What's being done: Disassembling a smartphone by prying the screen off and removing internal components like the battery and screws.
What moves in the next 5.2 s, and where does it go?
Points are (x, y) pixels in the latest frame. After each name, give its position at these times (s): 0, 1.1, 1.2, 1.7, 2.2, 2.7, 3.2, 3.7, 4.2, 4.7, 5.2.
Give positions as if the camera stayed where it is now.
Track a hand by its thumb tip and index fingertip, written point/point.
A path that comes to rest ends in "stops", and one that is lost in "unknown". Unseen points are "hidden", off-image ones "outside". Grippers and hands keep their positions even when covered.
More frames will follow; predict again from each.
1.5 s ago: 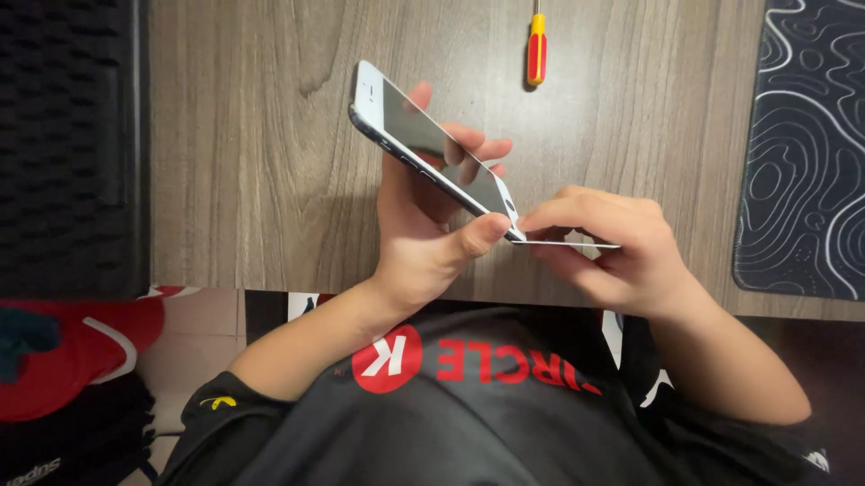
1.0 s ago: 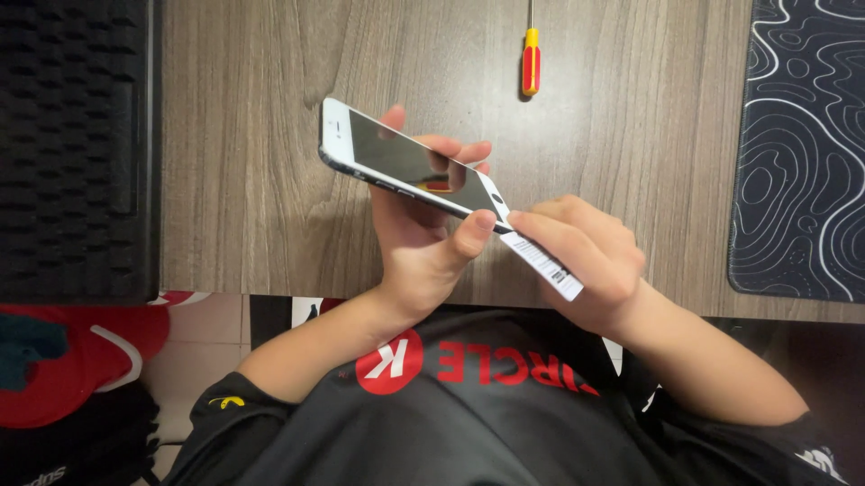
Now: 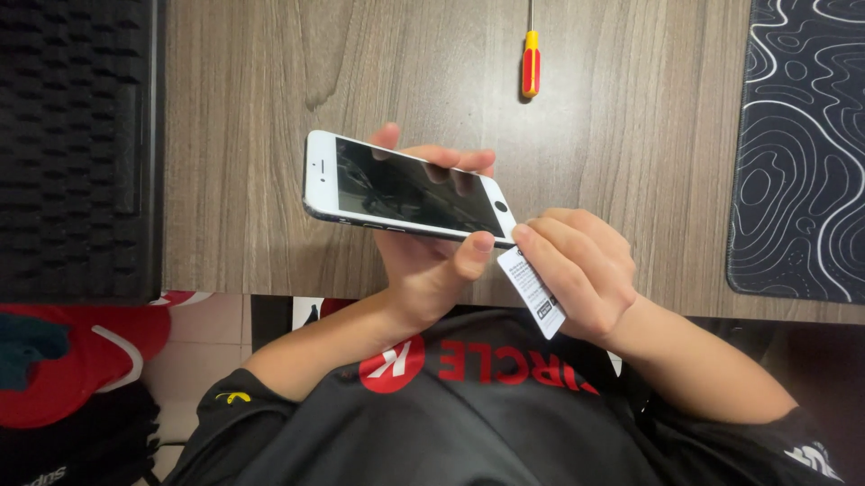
white-front smartphone: (409, 188) (411, 191) (411, 190) (419, 189) (403, 168) (427, 172) (424, 172) (419, 175) (440, 172) (464, 184) (496, 205)
red and white plastic card: (535, 288) (551, 268) (552, 268) (558, 257) (556, 270) (553, 277) (549, 275) (542, 272) (553, 268) (556, 289) (578, 282)
left hand: (485, 236)/(396, 135) (489, 233)/(387, 141) (489, 233)/(387, 141) (489, 232)/(399, 138) (452, 210)/(409, 114) (459, 214)/(446, 114) (458, 216)/(443, 121) (442, 211)/(437, 120) (412, 182)/(475, 127) (459, 200)/(522, 172) (492, 221)/(552, 218)
right hand: (515, 251)/(523, 230) (537, 230)/(524, 224) (537, 229)/(525, 222) (548, 229)/(528, 223) (534, 253)/(533, 239) (532, 262)/(530, 247) (538, 252)/(532, 235) (535, 240)/(516, 224) (543, 224)/(542, 221) (568, 252)/(567, 249) (580, 222)/(586, 244)

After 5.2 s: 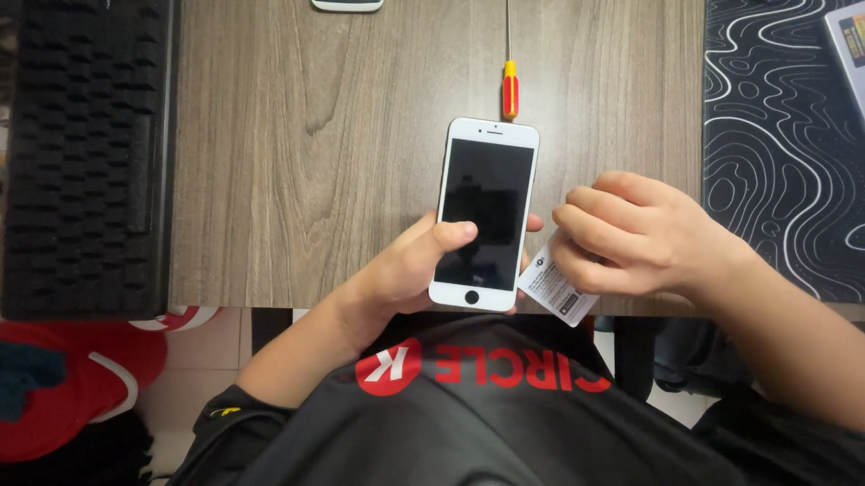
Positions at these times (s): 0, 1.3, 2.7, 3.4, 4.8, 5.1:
white-front smartphone: (484, 213) (502, 252) (510, 257) (417, 161) (417, 189) (420, 207)
red and white plastic card: (561, 281) (610, 224) (639, 208) (611, 246) (535, 292) (530, 285)
left hand: (480, 226)/(536, 224) (487, 275)/(557, 279) (466, 235)/(549, 303) (359, 147)/(473, 159) (439, 234)/(446, 156) (466, 257)/(464, 168)
right hand: (560, 226)/(566, 245) (622, 183)/(621, 188) (658, 143)/(656, 171) (600, 227)/(608, 209) (535, 268)/(539, 252) (536, 262)/(541, 249)

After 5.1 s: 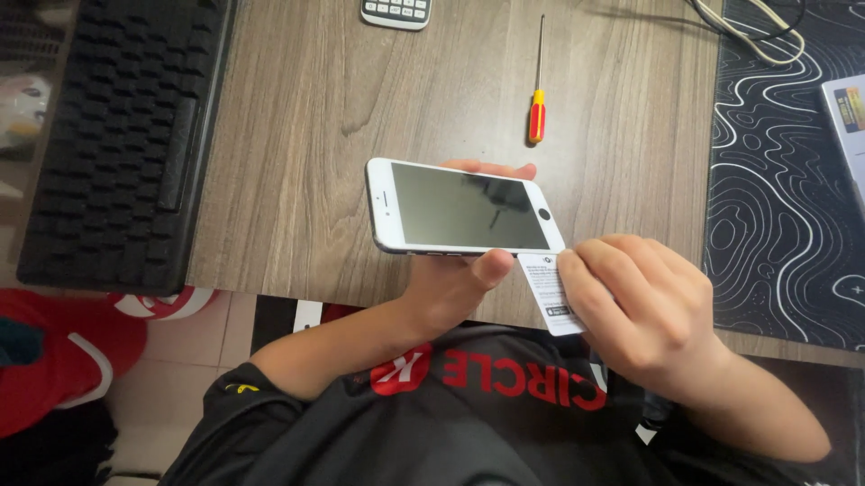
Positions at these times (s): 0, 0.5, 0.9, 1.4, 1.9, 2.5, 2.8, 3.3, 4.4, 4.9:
white-front smartphone: (462, 208) (463, 206) (445, 219) (447, 207) (448, 185) (449, 195) (447, 190) (457, 196) (482, 204) (448, 190)
red and white plastic card: (556, 292) (559, 292) (567, 291) (558, 296) (557, 270) (558, 278) (549, 280) (546, 279) (512, 288) (545, 287)
left hand: (507, 256)/(502, 178) (496, 243)/(488, 166) (496, 253)/(480, 172) (494, 267)/(479, 175) (497, 237)/(445, 128) (516, 247)/(462, 159) (506, 242)/(453, 156) (473, 246)/(425, 159) (448, 257)/(452, 167) (382, 211)/(417, 139)
right hand: (565, 270)/(568, 260) (578, 267)/(571, 260) (592, 266)/(580, 258) (577, 279)/(565, 258) (581, 249)/(545, 227) (551, 258)/(552, 232) (553, 263)/(542, 231) (559, 261)/(545, 232) (524, 263)/(518, 235) (543, 285)/(547, 245)

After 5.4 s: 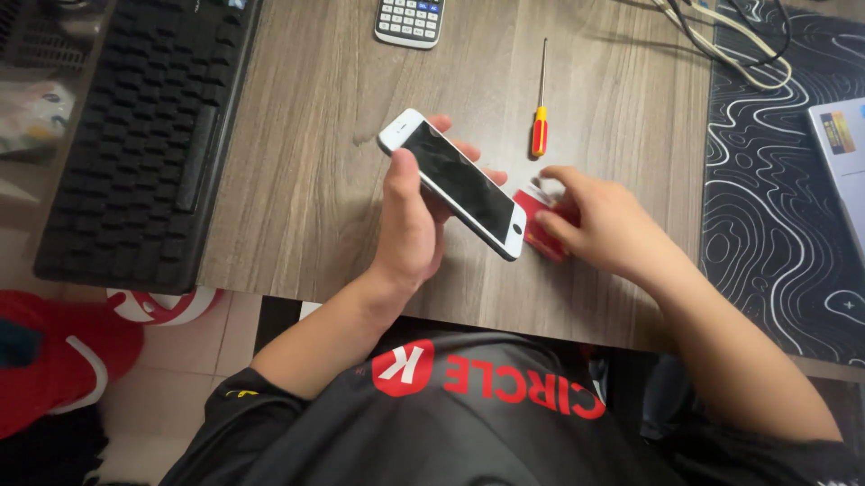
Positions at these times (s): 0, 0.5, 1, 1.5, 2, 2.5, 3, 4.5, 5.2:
white-front smartphone: (453, 184) (467, 180) (476, 176) (474, 177) (476, 178) (486, 183) (484, 191) (458, 166) (433, 167)
left hand: (398, 147)/(449, 126) (488, 183)/(452, 118) (519, 223)/(450, 124) (522, 220)/(438, 120) (527, 222)/(443, 124) (528, 245)/(464, 127) (524, 258)/(467, 131) (417, 164)/(443, 165) (388, 151)/(413, 169)
right hand: (544, 219)/(541, 184) (507, 260)/(502, 188) (525, 247)/(525, 169) (528, 234)/(535, 170) (538, 228)/(539, 181) (511, 253)/(523, 169) (512, 260)/(534, 169) (522, 192)/(497, 166) (491, 188)/(484, 154)

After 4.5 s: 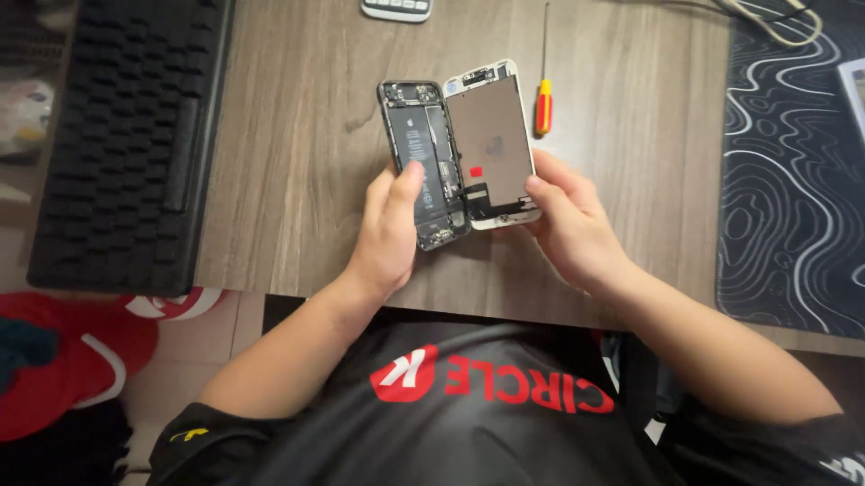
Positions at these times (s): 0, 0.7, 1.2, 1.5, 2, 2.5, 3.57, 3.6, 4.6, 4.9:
white-front smartphone: (457, 155) (430, 157) (430, 157) (428, 158) (429, 160) (427, 161) (427, 165) (427, 164) (438, 174) (468, 201)
red and white plastic card: hidden hidden hidden hidden hidden hidden (558, 201) (560, 200) (588, 199) (598, 187)
left hand: (411, 156)/(440, 155) (381, 143)/(409, 160) (387, 153)/(394, 133) (387, 157)/(374, 119) (380, 175)/(361, 130) (374, 180)/(357, 136) (411, 242)/(403, 139) (409, 242)/(400, 137) (436, 133)/(421, 112) (454, 158)/(435, 137)
right hand: (526, 180)/(499, 152) (493, 175)/(484, 139) (484, 177)/(480, 140) (481, 178)/(480, 141) (488, 177)/(489, 134) (492, 177)/(491, 134) (547, 225)/(570, 184) (550, 224)/(572, 187) (575, 211)/(586, 204) (588, 199)/(594, 211)

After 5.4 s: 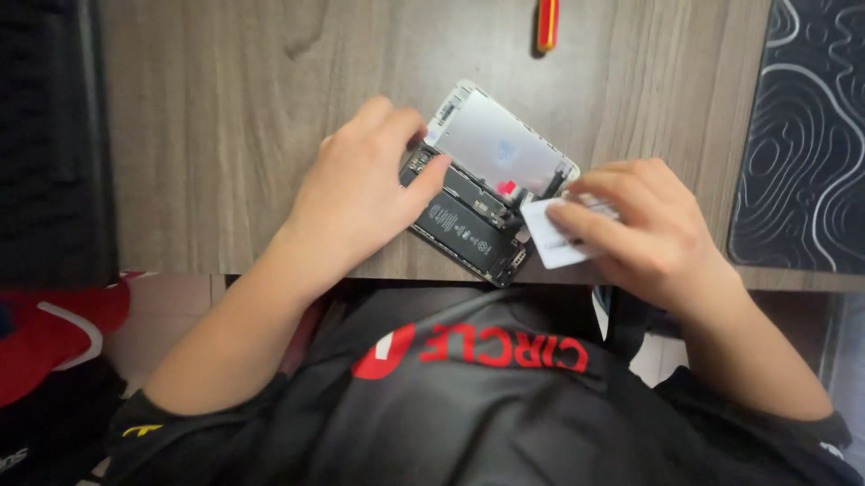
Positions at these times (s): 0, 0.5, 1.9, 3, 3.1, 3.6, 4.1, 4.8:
white-front smartphone: (487, 184) (501, 190) (502, 189) (501, 188) (501, 188) (500, 191) (503, 189) (506, 186)
red and white plastic card: (570, 229) (555, 254) (548, 256) (548, 252) (548, 253) (548, 258) (551, 247) (550, 249)
left hand: (443, 161)/(418, 151) (465, 286)/(487, 187) (465, 276)/(488, 187) (463, 272)/(486, 186) (464, 273)/(486, 187) (466, 275)/(487, 187) (469, 272)/(497, 184) (485, 278)/(502, 197)
right hand: (577, 231)/(560, 208) (576, 241)/(548, 232) (549, 247)/(542, 237) (558, 246)/(543, 233) (556, 249)/(541, 234) (562, 250)/(545, 237) (548, 239)/(554, 239) (540, 228)/(543, 234)

